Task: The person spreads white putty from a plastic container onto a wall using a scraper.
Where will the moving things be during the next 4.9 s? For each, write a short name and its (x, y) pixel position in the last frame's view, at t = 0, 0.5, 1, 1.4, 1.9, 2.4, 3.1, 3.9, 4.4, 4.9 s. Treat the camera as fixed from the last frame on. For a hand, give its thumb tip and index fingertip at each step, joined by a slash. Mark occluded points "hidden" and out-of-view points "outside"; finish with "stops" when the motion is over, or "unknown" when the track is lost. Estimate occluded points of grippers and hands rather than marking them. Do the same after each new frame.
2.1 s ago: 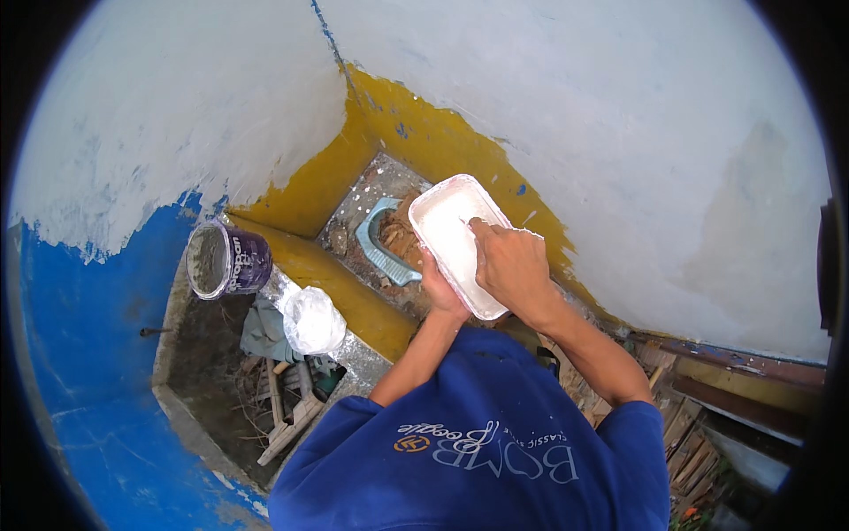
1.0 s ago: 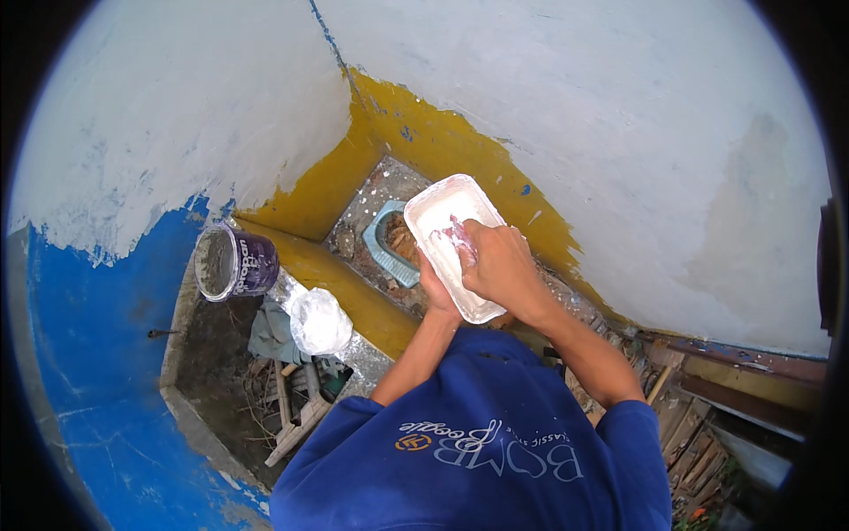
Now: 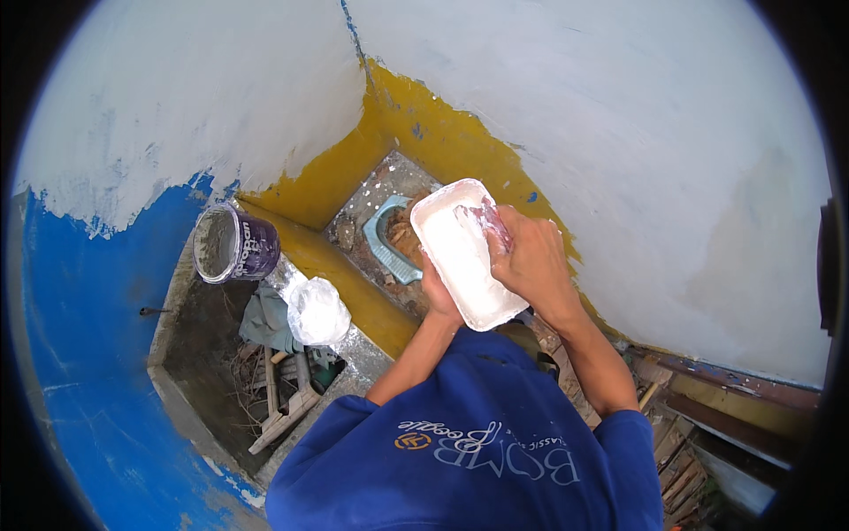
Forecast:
red putty scraper: (486, 222) (478, 250) (471, 235) (464, 232) (466, 228) (476, 214) (471, 230) (458, 228) (452, 229) (460, 221)
right hand: (489, 239)/(494, 227) (485, 262)/(484, 251) (474, 250)/(481, 246) (471, 248)/(477, 242) (470, 244)/(474, 236) (483, 228)/(480, 211) (476, 242)/(484, 239) (467, 243)/(475, 238) stops

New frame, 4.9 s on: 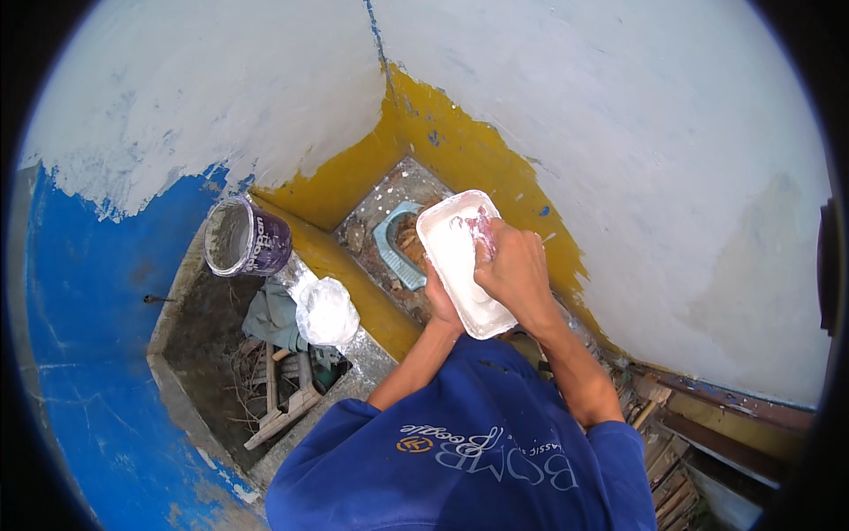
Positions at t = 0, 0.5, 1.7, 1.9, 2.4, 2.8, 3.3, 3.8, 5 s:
red putty scraper: (479, 230) (485, 245) (486, 229) (485, 247) (474, 275) (482, 258) (470, 258) (521, 258) (523, 273)
left hand: (430, 254)/(460, 226) (427, 254)/(465, 232) (422, 259)/(458, 233) (424, 256)/(458, 232) (428, 257)/(467, 243) (426, 258)/(461, 236) (424, 256)/(457, 233) (415, 255)/(449, 224) (410, 249)/(442, 225)
right hand: (482, 249)/(491, 248) (491, 258)/(491, 251) (491, 245)/(493, 239) (492, 260)/(493, 255) (481, 283)/(485, 282) (483, 274)/(490, 273) (479, 271)/(484, 264) (530, 251)/(532, 242) (534, 299)/(525, 282)

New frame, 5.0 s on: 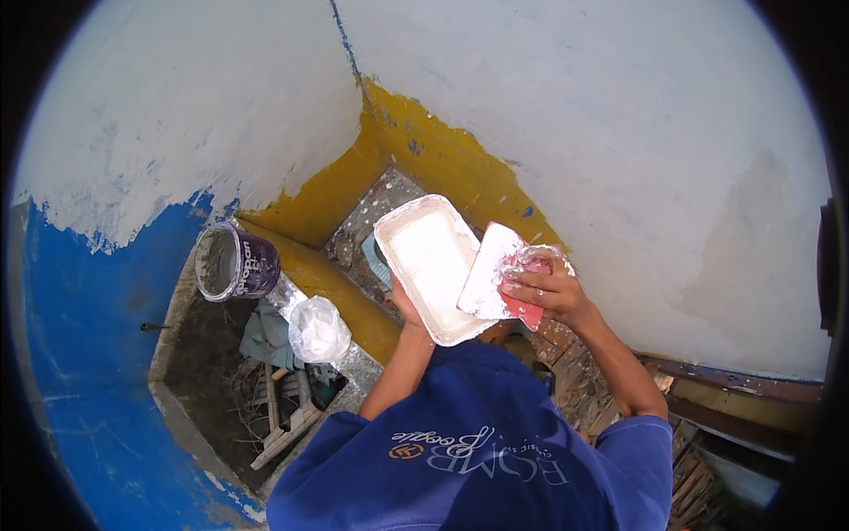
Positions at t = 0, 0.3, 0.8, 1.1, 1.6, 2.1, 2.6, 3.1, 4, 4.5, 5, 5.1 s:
white rectangular plastic putty container: (436, 269) (440, 274) (447, 265) (451, 260) (466, 267) (464, 269) (463, 270) (452, 270) (452, 268) (452, 266) (446, 268) (443, 268)
red putty scraper: (505, 277) (533, 233) (544, 246) (518, 247) (484, 237) (474, 251) (474, 241) (470, 241) (469, 239) (455, 261) (449, 246) (442, 252)
right hand: (518, 302)/(507, 287) (537, 257)/(532, 238) (548, 260)/(554, 254) (525, 261)/(528, 248) (496, 248)/(503, 247) (477, 264)/(483, 259) (478, 255)/(487, 252) (470, 258)/(483, 245) (476, 250)/(478, 236) (459, 275)/(464, 261) (453, 264)/(461, 252) (451, 266)/(460, 256)

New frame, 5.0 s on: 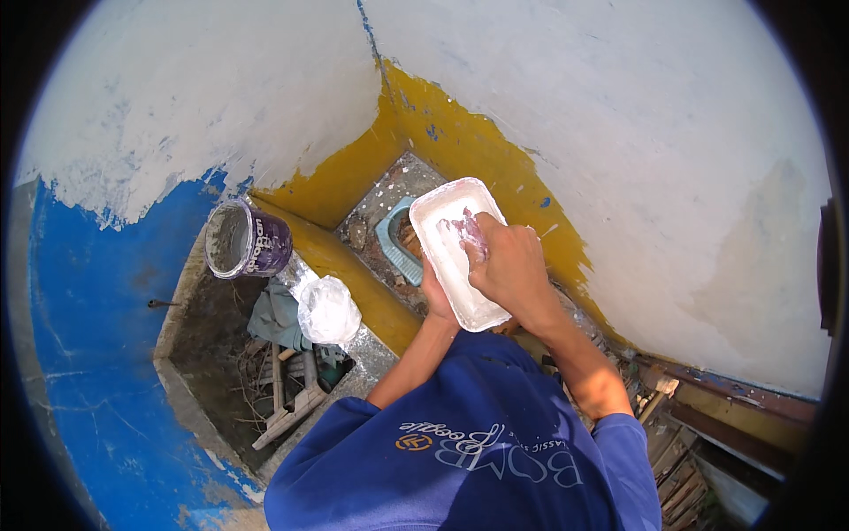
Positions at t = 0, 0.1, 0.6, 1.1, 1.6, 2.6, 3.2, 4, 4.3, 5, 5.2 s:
red putty scraper: (467, 231) (459, 236) (449, 225) (466, 216) (457, 217) (468, 233) (466, 231) (459, 236) (461, 233) (447, 242) (471, 219)
right hand: (470, 249)/(478, 238) (468, 251)/(477, 242) (459, 241)/(467, 232) (471, 230)/(480, 219) (466, 233)/(471, 223) (470, 249)/(482, 244) (473, 245)/(481, 236) (462, 251)/(471, 244) (466, 246)/(476, 242) (456, 256)/(464, 249) (472, 235)/(481, 229)

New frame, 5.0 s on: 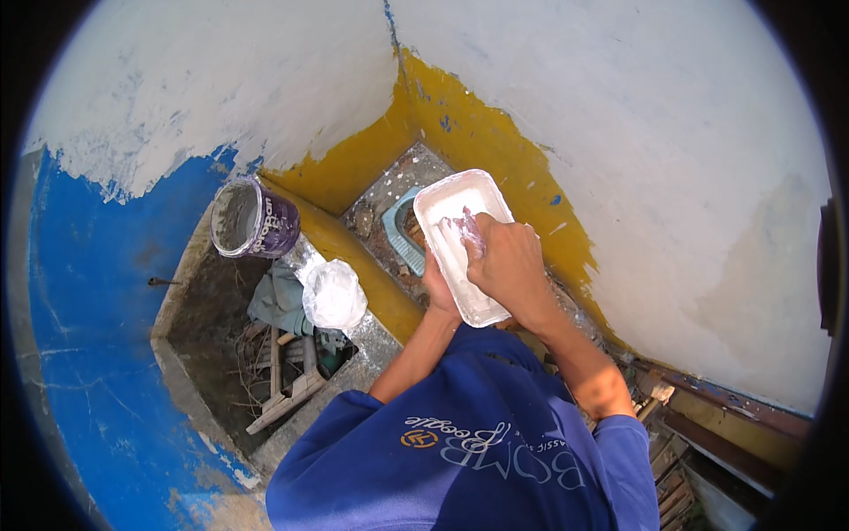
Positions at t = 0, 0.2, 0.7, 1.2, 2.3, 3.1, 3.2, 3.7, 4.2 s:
red putty scraper: (466, 230) (491, 208) (468, 238) (482, 221) (474, 228) (488, 207) (491, 214) (470, 239) (485, 217)
right hand: (474, 244)/(482, 237) (492, 223)/(500, 219) (471, 251)/(481, 246) (482, 236)/(495, 231) (478, 240)/(486, 236) (493, 219)/(500, 217) (496, 224)/(502, 222) (475, 251)/(481, 241) (481, 234)/(492, 229)

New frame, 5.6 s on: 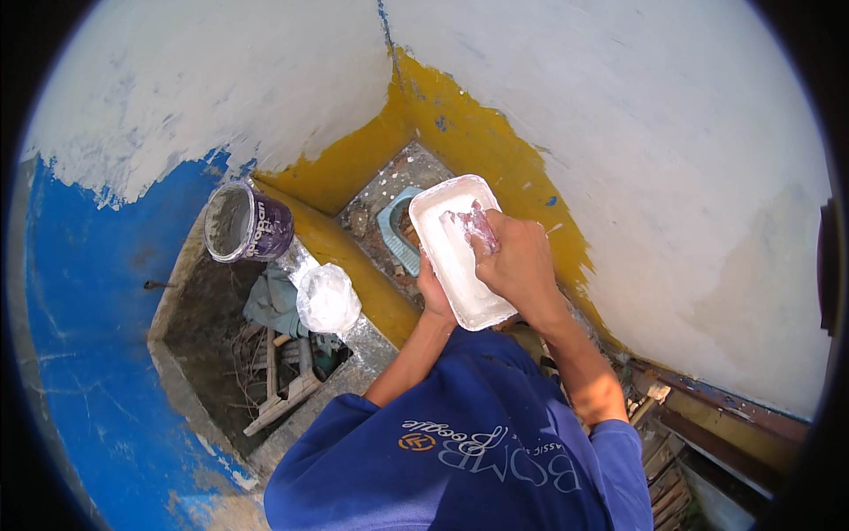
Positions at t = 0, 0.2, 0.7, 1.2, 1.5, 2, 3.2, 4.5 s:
red putty scraper: (475, 224) (480, 225) (469, 229) (459, 231) (465, 224) (481, 204) (470, 226) (471, 230)
right hand: (478, 241)/(487, 237) (481, 241)/(490, 235) (472, 242)/(481, 235) (470, 241)/(479, 236) (471, 239)/(481, 233) (485, 220)/(493, 216) (476, 238)/(485, 236) (476, 247)/(482, 239)

